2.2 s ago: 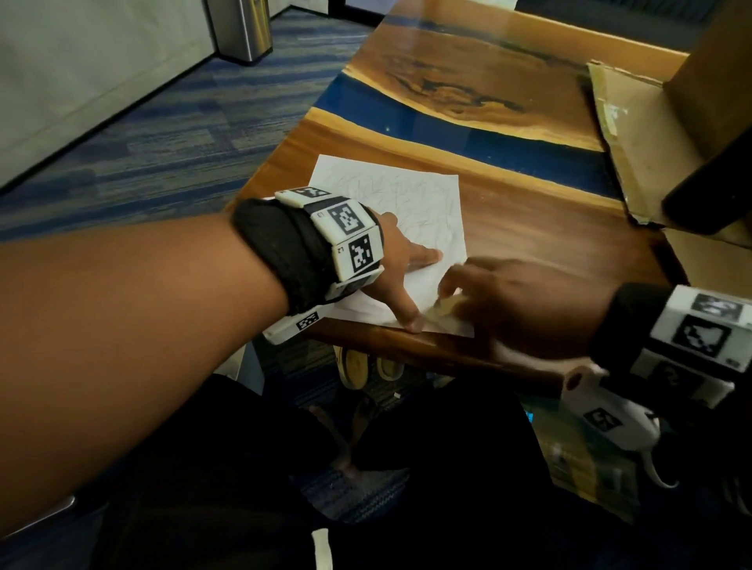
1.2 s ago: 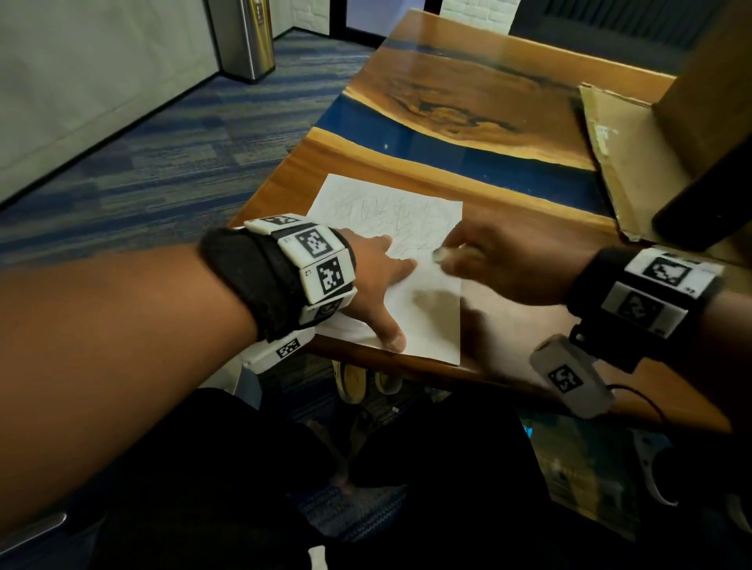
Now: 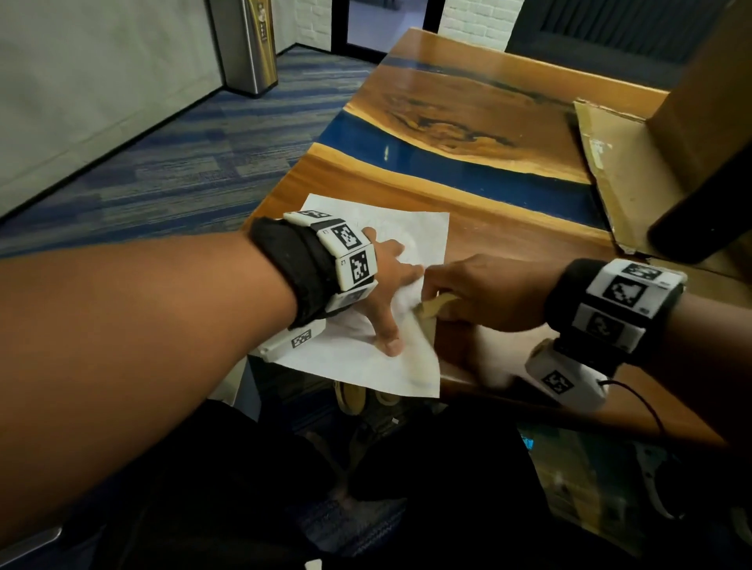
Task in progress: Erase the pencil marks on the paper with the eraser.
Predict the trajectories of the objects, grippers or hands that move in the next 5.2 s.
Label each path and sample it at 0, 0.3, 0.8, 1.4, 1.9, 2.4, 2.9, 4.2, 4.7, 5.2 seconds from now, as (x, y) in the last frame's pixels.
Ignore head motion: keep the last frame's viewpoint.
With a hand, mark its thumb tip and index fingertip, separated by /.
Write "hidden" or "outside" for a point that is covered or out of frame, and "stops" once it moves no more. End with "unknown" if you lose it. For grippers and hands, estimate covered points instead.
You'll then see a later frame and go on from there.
small whitish stick eraser: (434, 307) (436, 302) (446, 274) (440, 275) (432, 304) (439, 278) (409, 321) (409, 308) (405, 307) (424, 279)
left hand: (397, 355)/(418, 269) (398, 353)/(421, 261) (397, 351)/(424, 257) (397, 354)/(425, 258) (394, 352)/(421, 256) (395, 351)/(422, 255) (393, 352)/(419, 260) (392, 344)/(408, 254) stops
right hand: (440, 310)/(428, 302) (443, 308)/(433, 299) (443, 279)/(441, 277) (438, 276)/(435, 272) (432, 305)/(427, 302) (437, 281)/(436, 278) (414, 321)/(403, 318) (414, 306)/(404, 300) (410, 306)/(401, 298) (424, 285)/(419, 277)

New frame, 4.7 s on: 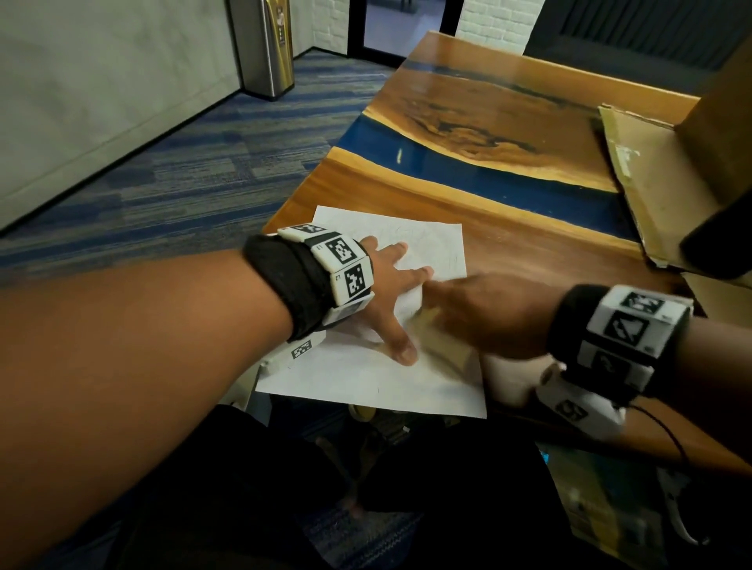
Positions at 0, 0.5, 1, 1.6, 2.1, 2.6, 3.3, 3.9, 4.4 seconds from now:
small whitish stick eraser: (427, 319) (447, 290) (446, 277) (404, 328) (431, 274) (414, 317) (425, 315) (430, 277) (504, 263)
left hand: (414, 359)/(429, 264) (413, 358)/(429, 263) (398, 356)/(409, 261) (398, 357)/(410, 262) (399, 354)/(409, 261) (397, 356)/(409, 261) (398, 356)/(410, 260) (347, 330)/(354, 257) (338, 342)/(347, 261)
right hand: (433, 319)/(422, 309) (447, 297)/(442, 288) (449, 276)/(453, 275) (410, 331)/(394, 319) (437, 278)/(432, 270) (421, 317)/(410, 311) (430, 317)/(419, 306) (425, 261)/(406, 277) (499, 241)/(478, 253)

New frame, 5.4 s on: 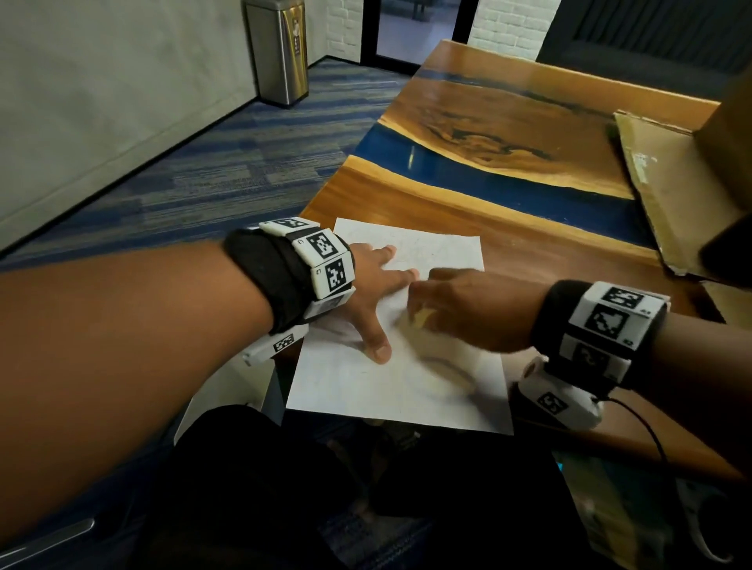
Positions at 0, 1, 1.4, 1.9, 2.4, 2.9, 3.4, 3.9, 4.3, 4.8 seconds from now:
white sheet of paper with pencil marks: (404, 315) (408, 312) (409, 313) (407, 313) (411, 311) (429, 316) (432, 328) (434, 320) stops
small whitish stick eraser: (423, 316) (411, 312) (431, 280) (400, 314) (436, 277) (449, 291) (425, 293) (418, 289) (417, 286) (433, 280)
left hand: (383, 358)/(411, 265) (391, 357)/(413, 269) (392, 353)/(402, 258) (392, 356)/(406, 268) (396, 354)/(405, 258) (373, 337)/(377, 250) (386, 354)/(399, 260) (392, 348)/(400, 254) stops
right hand: (425, 319)/(410, 310) (413, 316)/(400, 305) (429, 283)/(424, 275) (400, 316)/(380, 300) (438, 282)/(429, 272) (450, 290)/(443, 285) (427, 293)/(420, 286) (419, 288)/(413, 278) (418, 286)/(412, 275) (436, 280)/(421, 270)

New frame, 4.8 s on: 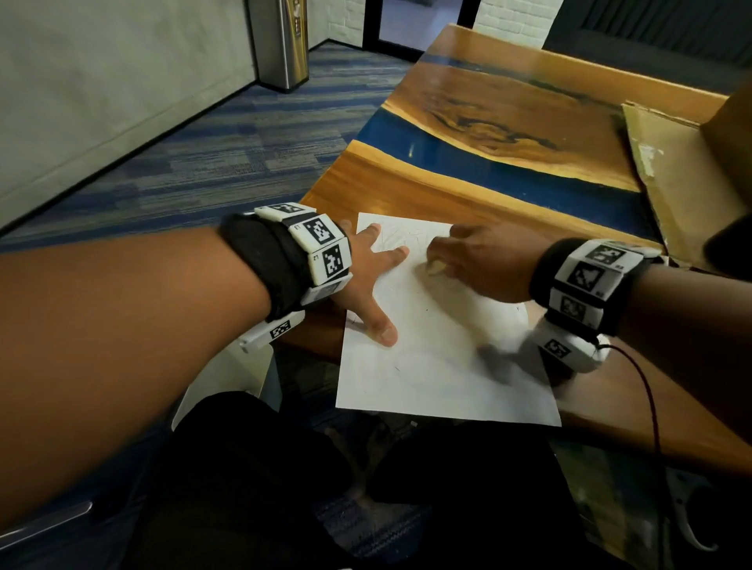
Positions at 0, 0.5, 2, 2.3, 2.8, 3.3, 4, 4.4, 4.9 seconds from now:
white sheet of paper with pencil marks: (437, 307) (439, 305) (444, 307) (446, 303) (448, 300) (448, 311) (451, 304) stops
small whitish stick eraser: (436, 268) (419, 308) (496, 222) (425, 270) (414, 273) (398, 298) (412, 254) (386, 275) (411, 260)
left hand: (394, 334)/(405, 240) (399, 337)/(418, 245) (385, 341)/(392, 249) (385, 337)/(388, 250) (386, 340)/(390, 250) (385, 342)/(385, 248) (385, 341)/(387, 245) (383, 342)/(388, 253) (385, 340)/(388, 244)
right hand: (439, 269)/(424, 258) (428, 310)/(413, 299) (489, 215)/(480, 214) (423, 267)/(424, 262) (410, 274)/(409, 265) (399, 297)/(388, 289) (412, 255)/(407, 244) (394, 276)/(375, 259) (411, 261)/(402, 248)

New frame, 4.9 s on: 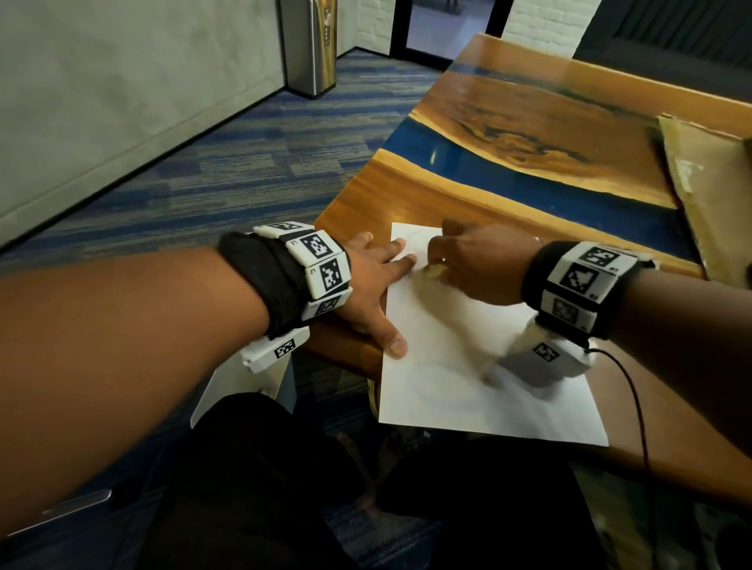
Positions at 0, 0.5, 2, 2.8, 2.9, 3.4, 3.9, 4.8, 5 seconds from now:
white sheet of paper with pencil marks: (476, 322) (476, 320) (475, 381) stops
small whitish stick eraser: (435, 271) (415, 308) (427, 286) (400, 311) (422, 274) (409, 313) (417, 306) (442, 283) (434, 298)
right hand: (435, 273)/(426, 259) (422, 311)/(410, 299) (422, 289)/(418, 280) (402, 311)/(393, 305) (420, 282)/(414, 271) (413, 316)/(400, 305) (420, 305)/(414, 298) (442, 288)/(437, 279) (432, 303)/(424, 293)

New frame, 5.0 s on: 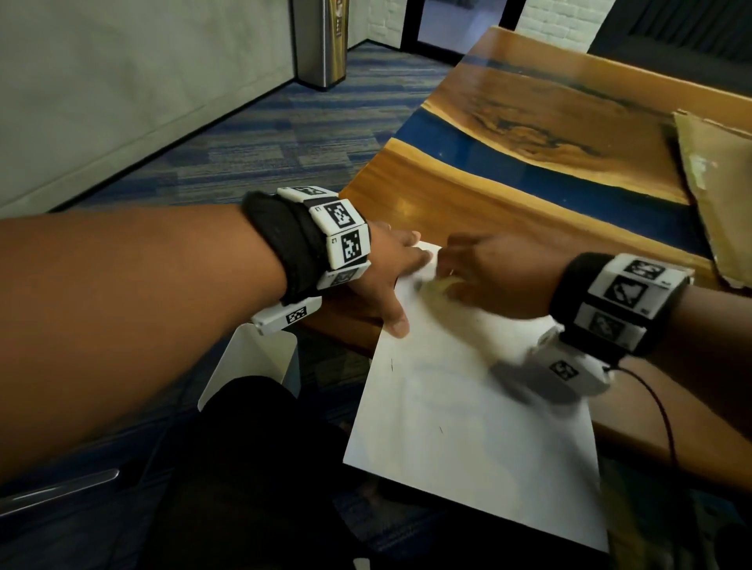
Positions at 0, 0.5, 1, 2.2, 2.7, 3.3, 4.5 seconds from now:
small whitish stick eraser: (445, 284) (435, 299) (462, 270) (446, 314) (455, 295) (465, 290) (466, 296)
left hand: (404, 331)/(425, 250) (402, 332)/(430, 252) (423, 343)/(430, 257) (417, 344)/(447, 266) (415, 345)/(445, 266) (416, 346)/(450, 264) (412, 341)/(452, 264)
right hand: (444, 289)/(436, 279) (438, 302)/(430, 296) (462, 276)/(458, 265) (446, 314)/(432, 306) (458, 296)/(449, 290) (470, 291)/(457, 283) (478, 298)/(462, 283)

